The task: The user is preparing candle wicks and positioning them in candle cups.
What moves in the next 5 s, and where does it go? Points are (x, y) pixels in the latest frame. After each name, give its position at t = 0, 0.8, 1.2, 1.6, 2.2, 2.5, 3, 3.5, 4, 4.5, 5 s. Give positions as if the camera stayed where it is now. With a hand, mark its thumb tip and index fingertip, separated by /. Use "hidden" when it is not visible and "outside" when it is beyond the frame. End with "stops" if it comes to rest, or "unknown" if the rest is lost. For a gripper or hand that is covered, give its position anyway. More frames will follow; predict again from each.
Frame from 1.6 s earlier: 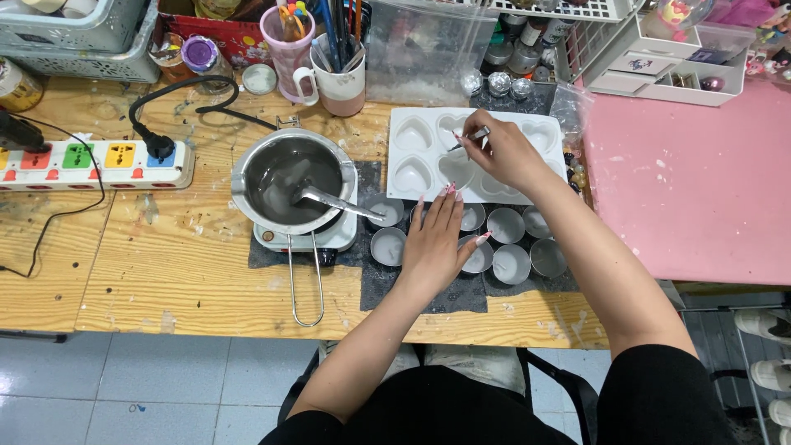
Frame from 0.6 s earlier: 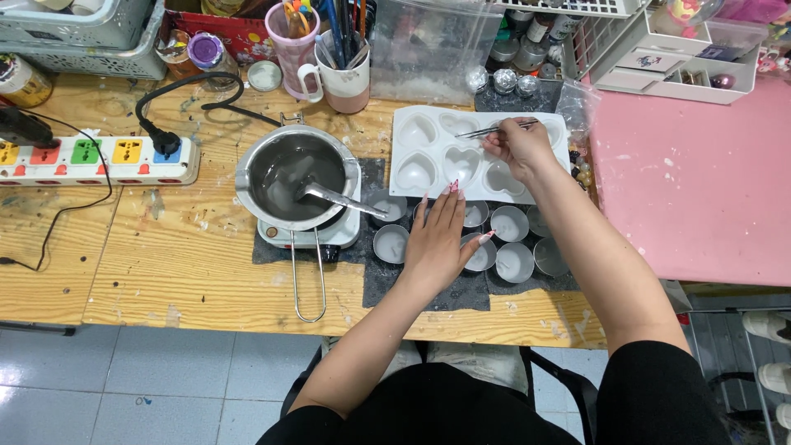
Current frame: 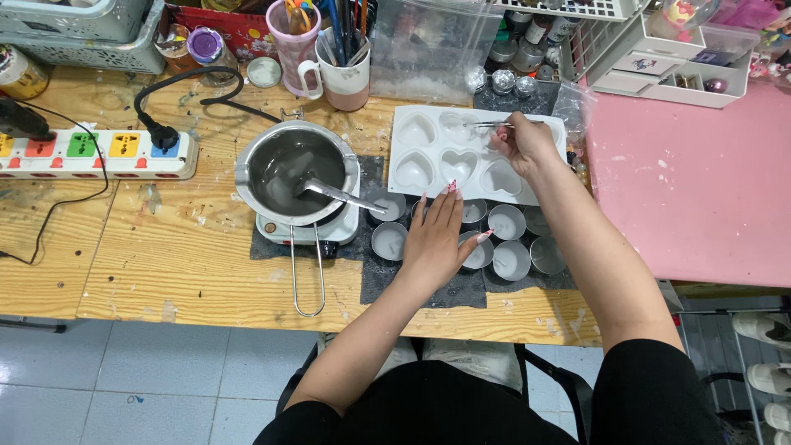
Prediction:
metal tweezers: (501, 125) (425, 116) (340, 130) (461, 127) (448, 176) (441, 175) (439, 176) (450, 174) (440, 189) (448, 159) (404, 156)
left hand: (482, 237)/(455, 194) (474, 230)/(457, 198) (475, 232)/(458, 199) (475, 233)/(458, 200) (479, 239)/(458, 198) (479, 240)/(457, 198) (479, 239)/(455, 199) (479, 240)/(458, 198) (479, 240)/(459, 204) (431, 254)/(428, 230) (418, 275)/(419, 252)
right hand: (509, 117)/(505, 124) (422, 99)/(439, 83) (330, 130)/(344, 116) (452, 122)/(470, 118) (443, 174)/(451, 162) (436, 170)/(447, 159) (438, 174)/(447, 159) (447, 170)/(459, 153) (437, 198)/(437, 179) (449, 159)/(467, 138) (393, 169)/(387, 155)

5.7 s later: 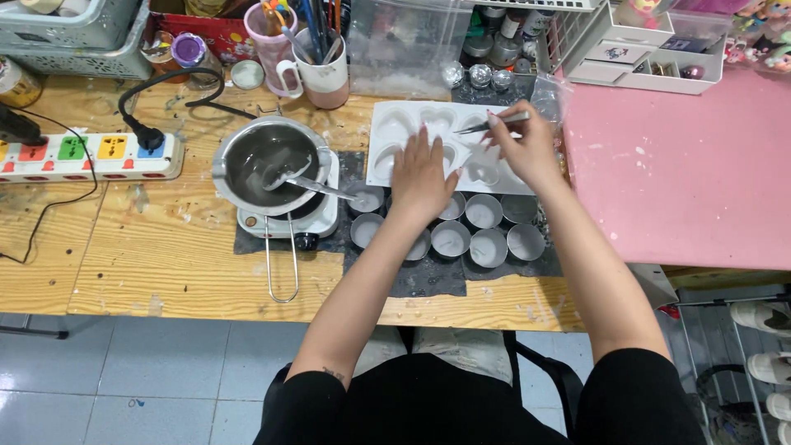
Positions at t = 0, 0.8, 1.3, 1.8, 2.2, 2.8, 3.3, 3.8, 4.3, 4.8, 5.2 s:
metal tweezers: (492, 124) (470, 104) (451, 99) (464, 109) (450, 98) (445, 106) (451, 104) (448, 101) (475, 114) (518, 204) (526, 231)
left hand: (459, 170)/(439, 138) (458, 178)/(436, 143) (455, 178)/(433, 144) (456, 178)/(433, 144) (456, 179)/(432, 144) (457, 180)/(431, 143) (457, 181)/(430, 144) (455, 181)/(430, 144) (455, 174)/(424, 134) (471, 226)/(474, 207) (462, 263)/(470, 245)
right hand: (490, 119)/(498, 122) (471, 96)/(488, 88) (448, 93)/(462, 86) (465, 102)/(479, 90) (449, 94)/(462, 88) (441, 106)/(452, 102) (448, 98)/(461, 95) (448, 94)/(461, 86) (480, 106)/(495, 97) (530, 198)/(544, 187) (542, 223)/(551, 214)

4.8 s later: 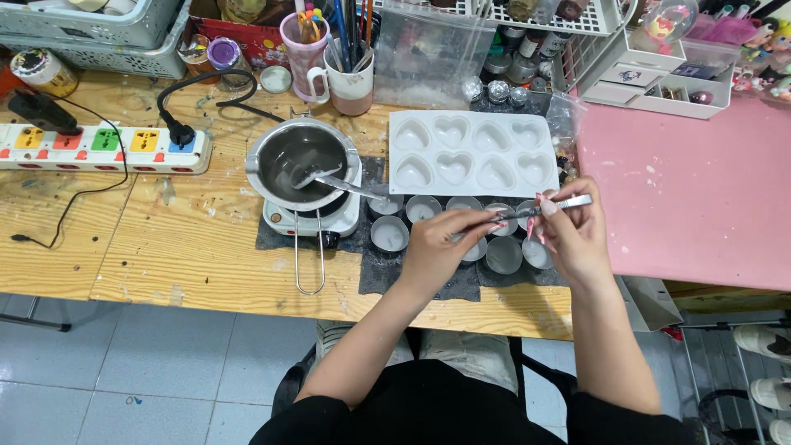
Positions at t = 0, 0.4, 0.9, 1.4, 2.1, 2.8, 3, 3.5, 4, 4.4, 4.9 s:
metal tweezers: (534, 210) (542, 237) (547, 228) (583, 235) (571, 153) (529, 131) (510, 134) (518, 137) (508, 146) (502, 138) (512, 128)
left hand: (489, 229)/(493, 211) (481, 263)/(489, 246) (295, 143)/(299, 127) (439, 239)/(446, 203) (496, 233)/(484, 188) stops
right hand: (546, 205)/(561, 195) (557, 229)/(567, 222) (565, 226)/(572, 221) (584, 240)/(587, 223) (573, 147)/(591, 147) (528, 127)/(547, 116) (507, 134)/(522, 117) (517, 135)/(532, 120) (502, 147)/(516, 129) (497, 140)/(502, 126) (506, 130)/(515, 116)

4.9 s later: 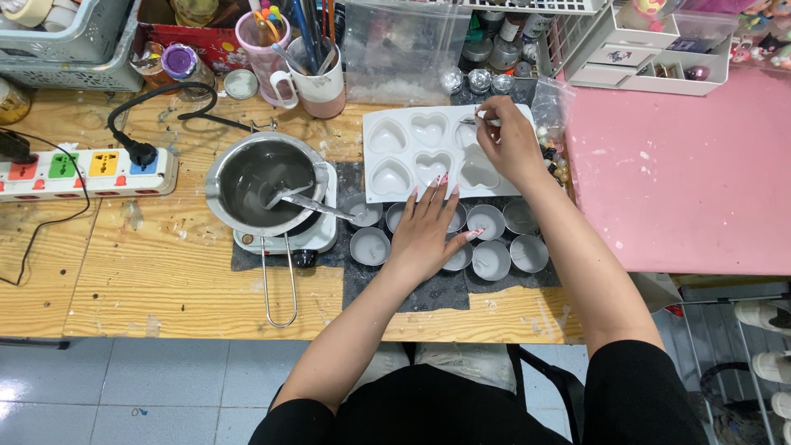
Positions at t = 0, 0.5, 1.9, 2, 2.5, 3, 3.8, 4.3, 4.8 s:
metal tweezers: (483, 122) (479, 126) (502, 114) (483, 113) (338, 153) (592, 177) (593, 203) (587, 204) (581, 205)
left hand: (471, 235)/(454, 188) (471, 234)/(453, 188) (471, 234)/(454, 187) (472, 234)/(454, 187) (471, 231)/(457, 195) (429, 286)/(429, 265) (447, 227)/(409, 186) (446, 226)/(407, 184) (405, 294)/(409, 270)
right hand: (477, 125)/(486, 110) (471, 128)/(481, 108) (509, 105)/(535, 88) (491, 104)/(517, 80) (336, 152)/(336, 126) (587, 185)/(592, 171) (588, 210)/(602, 202) (531, 187)/(550, 186) (363, 252)/(332, 208)

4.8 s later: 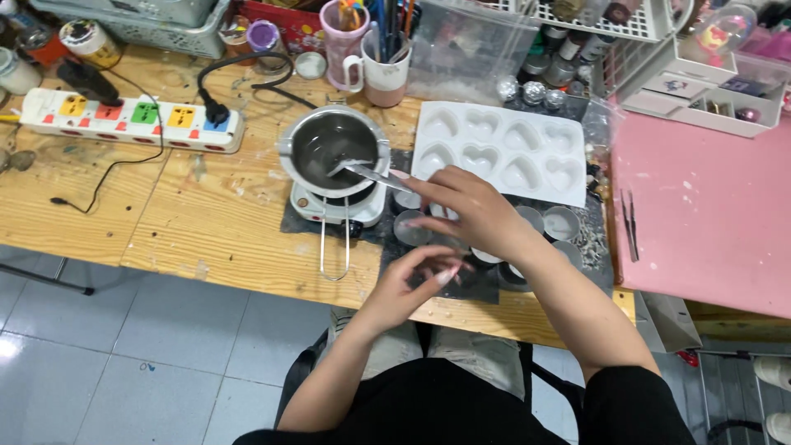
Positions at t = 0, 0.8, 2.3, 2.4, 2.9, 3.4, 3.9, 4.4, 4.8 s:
metal spoon: (373, 176) (368, 144) (339, 150) (341, 156) (350, 141) (358, 140) (361, 143) (355, 154) (371, 155)
left hand: (447, 275)/(453, 255) (342, 249)/(369, 257) (339, 247)/(350, 276) (338, 247)/(349, 277) (341, 249)/(356, 276) (341, 251)/(358, 273) (342, 251)/(360, 274) (342, 251)/(360, 274) (345, 251)/(368, 251)
right hand: (419, 227)/(402, 178) (396, 141)/(389, 134) (365, 162)/(354, 148) (361, 166)/(351, 154) (376, 163)/(366, 151) (388, 157)/(377, 145) (384, 150)/(374, 143) (379, 160)/(369, 148) (394, 161)/(381, 151)

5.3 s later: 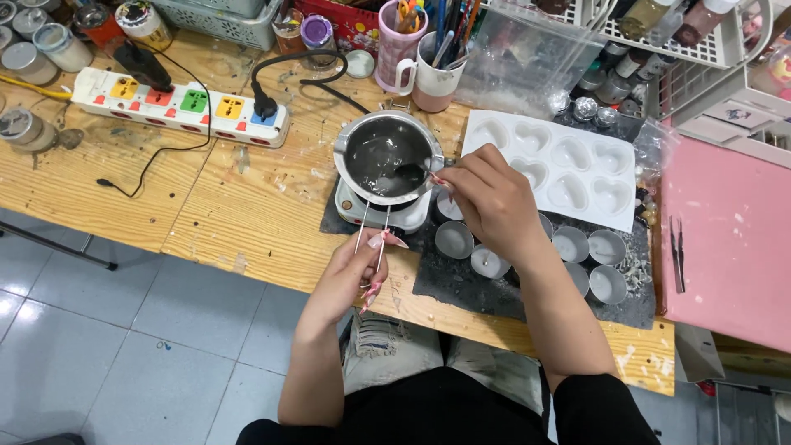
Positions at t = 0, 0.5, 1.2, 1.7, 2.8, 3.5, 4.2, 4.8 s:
metal spoon: (428, 174) (431, 168) (417, 150) (429, 141) (439, 149) (422, 166) (442, 161) (432, 165)
left hand: (377, 239)/(398, 246) (381, 242)/(393, 243) (390, 249)/(393, 249) stops
right hand: (443, 186)/(440, 177) (452, 183)/(446, 172) (446, 176)/(438, 161) (457, 165)/(450, 153) (470, 160)/(465, 157) (475, 147)/(457, 155) (464, 162)/(462, 161) (484, 146)/(467, 152)

